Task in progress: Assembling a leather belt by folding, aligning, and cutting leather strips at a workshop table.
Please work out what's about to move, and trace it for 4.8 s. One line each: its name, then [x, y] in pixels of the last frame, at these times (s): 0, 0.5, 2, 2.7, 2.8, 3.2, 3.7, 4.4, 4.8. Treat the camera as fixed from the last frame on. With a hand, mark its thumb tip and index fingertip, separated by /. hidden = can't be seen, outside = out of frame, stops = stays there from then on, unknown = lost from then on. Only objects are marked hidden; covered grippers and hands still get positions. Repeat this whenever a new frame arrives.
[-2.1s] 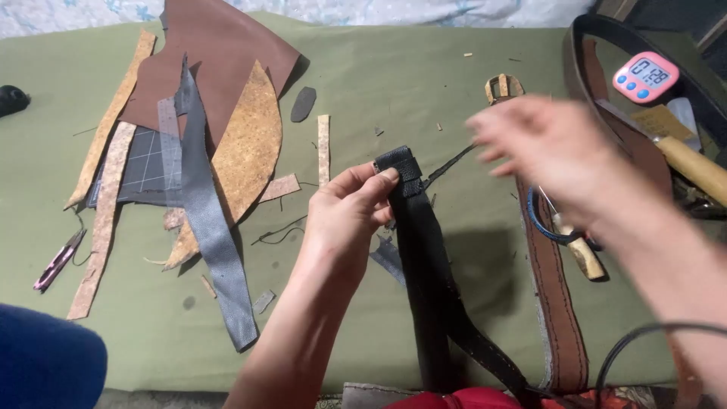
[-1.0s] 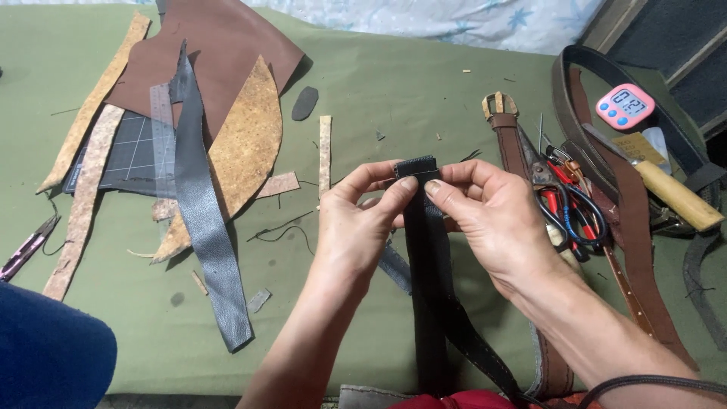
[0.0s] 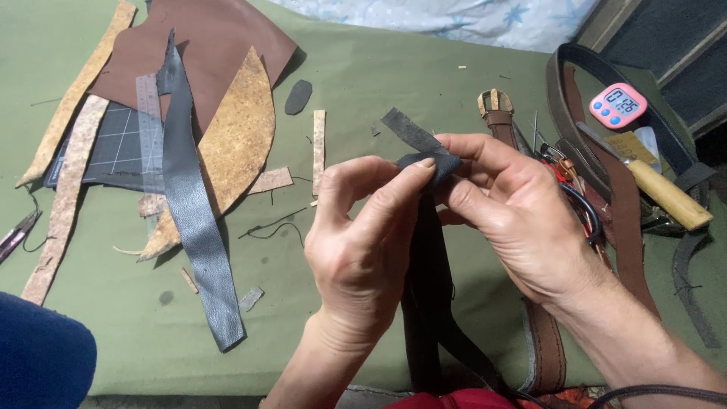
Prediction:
left hand: [414, 180]/[424, 165] [407, 180]/[420, 165] [415, 168]/[410, 153] [403, 171]/[406, 155] [406, 171]/[408, 156] [400, 172]/[409, 158] [401, 175]/[409, 160] [414, 186]/[416, 177] [413, 189]/[418, 182]
right hand: [439, 183]/[432, 144] [439, 188]/[424, 165] [428, 178]/[428, 129] [424, 184]/[436, 173] [418, 186]/[429, 174] [425, 186]/[433, 158] [433, 181]/[441, 177] [428, 192]/[428, 181] [432, 190]/[427, 180]

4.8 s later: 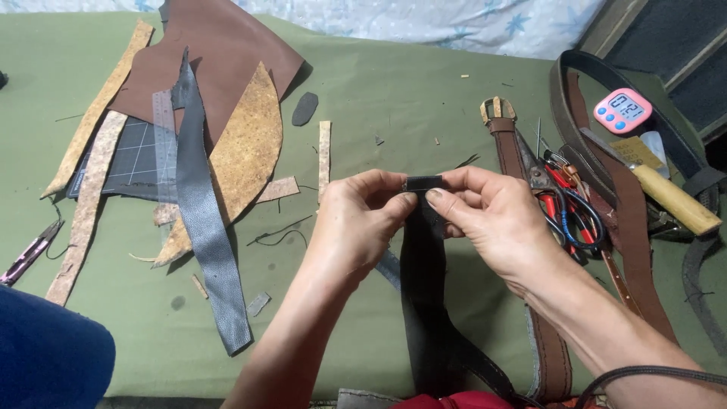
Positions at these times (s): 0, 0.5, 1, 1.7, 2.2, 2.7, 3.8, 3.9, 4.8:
black leather belt with keeper strip: [424, 267] [425, 266] [430, 264] [436, 250] [427, 254] [424, 259] [435, 249] [439, 254] [445, 253]
left hand: [412, 196]/[418, 190] [410, 181]/[412, 189] [398, 172]/[405, 194] [389, 181]/[398, 176] [413, 195]/[399, 173] [414, 201]/[399, 178] [424, 201]/[402, 154] [429, 212]/[404, 127] [398, 167]/[408, 176]
right hand: [432, 197]/[428, 187] [429, 198]/[423, 194] [429, 191]/[428, 191] [429, 170]/[432, 171] [426, 174]/[429, 174] [428, 180]/[429, 178] [443, 170]/[439, 171] [444, 178]/[438, 180] [439, 175]/[431, 177]

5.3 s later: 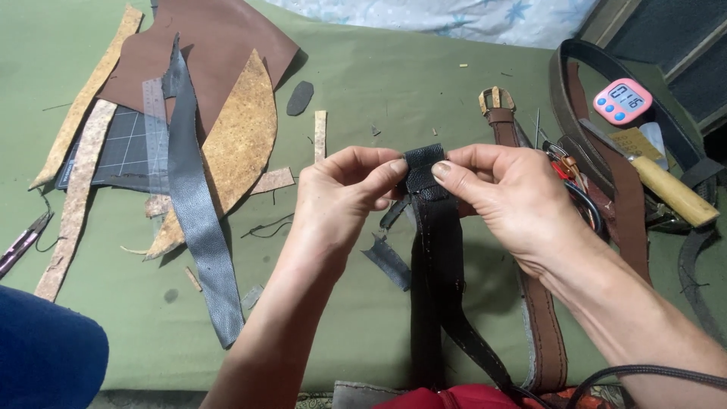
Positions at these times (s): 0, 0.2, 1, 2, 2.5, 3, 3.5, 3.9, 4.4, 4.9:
black leather belt with keeper strip: [440, 248] [439, 248] [438, 247] [433, 253] [434, 255] [428, 254] [425, 248] stops
left hand: [405, 162]/[402, 164] [404, 167]/[401, 169] [406, 178]/[402, 164] [429, 193]/[412, 173] [433, 193]/[413, 176] [413, 182]/[407, 181] [408, 172]/[401, 170] [407, 169]/[396, 166] [409, 170]/[400, 171] [412, 173]/[404, 175]
right hand: [435, 170]/[430, 168] [434, 173]/[428, 175] [441, 171]/[442, 176] [439, 177]/[445, 174] [437, 177]/[444, 175] [431, 183]/[436, 182] [432, 176]/[430, 175] [432, 179]/[434, 167] [431, 186]/[427, 168] [436, 164]/[433, 173]

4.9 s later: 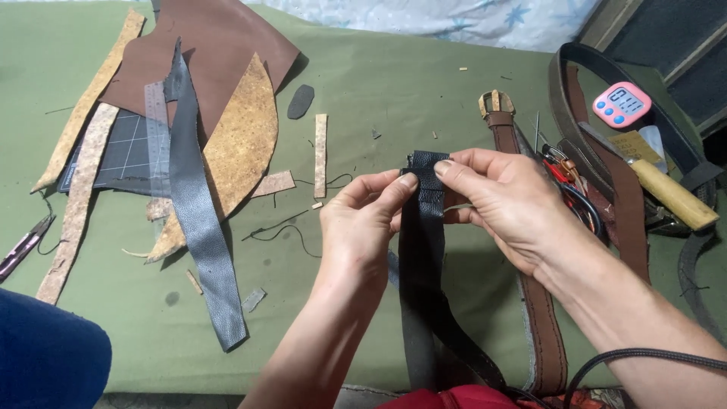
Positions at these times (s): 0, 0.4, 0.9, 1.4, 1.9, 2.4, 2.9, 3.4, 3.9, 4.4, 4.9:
black leather belt with keeper strip: [421, 252] [420, 254] [418, 259] [422, 257] [414, 229] [417, 230] [452, 179] [483, 175] [478, 178] [476, 186] [481, 191]
left hand: [412, 176]/[405, 178] [411, 178]/[403, 180] [417, 184]/[410, 186] [430, 181]/[421, 180] [390, 129]/[380, 131] [395, 137]/[383, 133] [434, 53]/[427, 51] [454, 19]/[446, 25] [446, 34]/[424, 37] [441, 47]/[419, 47] [439, 63]/[424, 64]
right hand: [436, 167]/[433, 176] [434, 167]/[422, 157] [438, 171]/[432, 169] [450, 177]/[447, 174] [415, 158]/[423, 169] [415, 154]/[429, 163] [455, 73]/[466, 76] [481, 45]/[501, 47] [482, 68]/[488, 71] [477, 74]/[491, 72] [476, 55]/[480, 70]

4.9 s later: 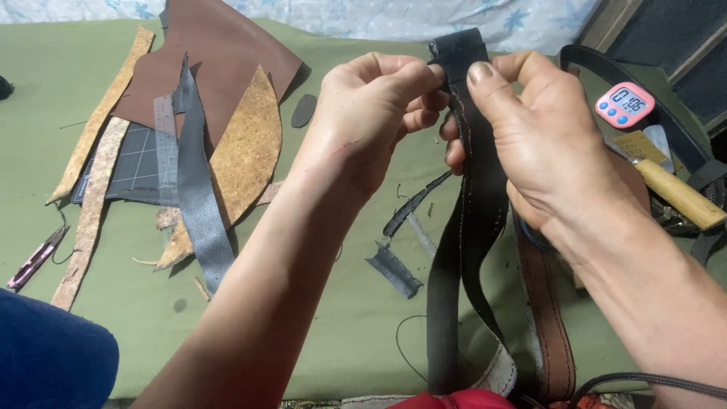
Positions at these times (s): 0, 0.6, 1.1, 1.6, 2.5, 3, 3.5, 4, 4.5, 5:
black leather belt with keeper strip: [482, 199] [474, 198] [467, 206] [463, 217] [466, 211] [470, 212] [471, 212] [470, 212] [460, 217] [455, 221]
left hand: [436, 75]/[421, 75] [430, 66]/[423, 64] [435, 81]/[426, 87] [433, 88]/[423, 94] [437, 86]/[432, 89] [435, 90]/[434, 104] [443, 86]/[440, 101] [434, 90]/[433, 100] [424, 93]/[424, 102] [431, 97]/[429, 111]
right hand: [472, 66]/[477, 80] [468, 71]/[464, 80] [474, 80]/[489, 83] [469, 94]/[477, 86] [463, 88]/[460, 99] [459, 91]/[466, 101] [455, 90]/[472, 103] [475, 81]/[462, 111] [466, 101]/[468, 115] [471, 93]/[478, 87]

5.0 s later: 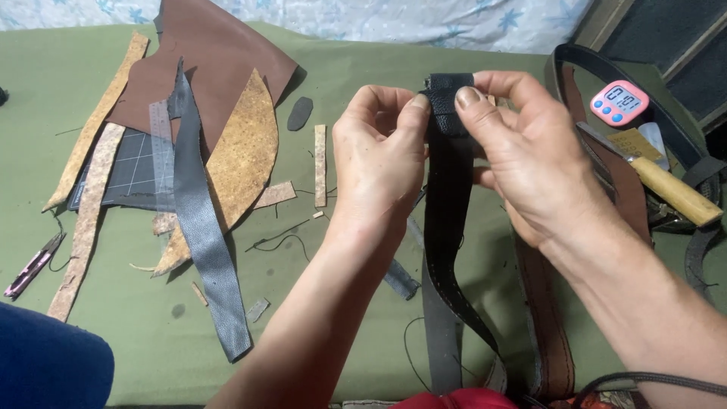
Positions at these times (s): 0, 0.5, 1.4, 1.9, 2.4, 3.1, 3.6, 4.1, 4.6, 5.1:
black leather belt with keeper strip: [448, 222] [452, 208] [450, 209] [454, 207] [453, 187] [437, 181] [441, 192] [444, 200] [455, 155] [452, 177]
left hand: [420, 99]/[419, 113] [424, 79]/[421, 84] [427, 72]/[424, 83] [417, 83]/[413, 87] [406, 26]/[405, 31] [393, 10]/[434, 11] [389, 29]/[422, 23] [398, 31]/[401, 30] [276, 30]/[287, 20] [256, 79]/[277, 61]
right hand: [460, 94]/[468, 88] [476, 72]/[460, 80] [454, 109]/[462, 120] [444, 127]/[452, 125] [426, 113]/[421, 101] [454, 80]/[393, 117] [435, 98]/[405, 139] [430, 147]/[409, 188] [473, 178]/[453, 214] [507, 210]/[491, 251]

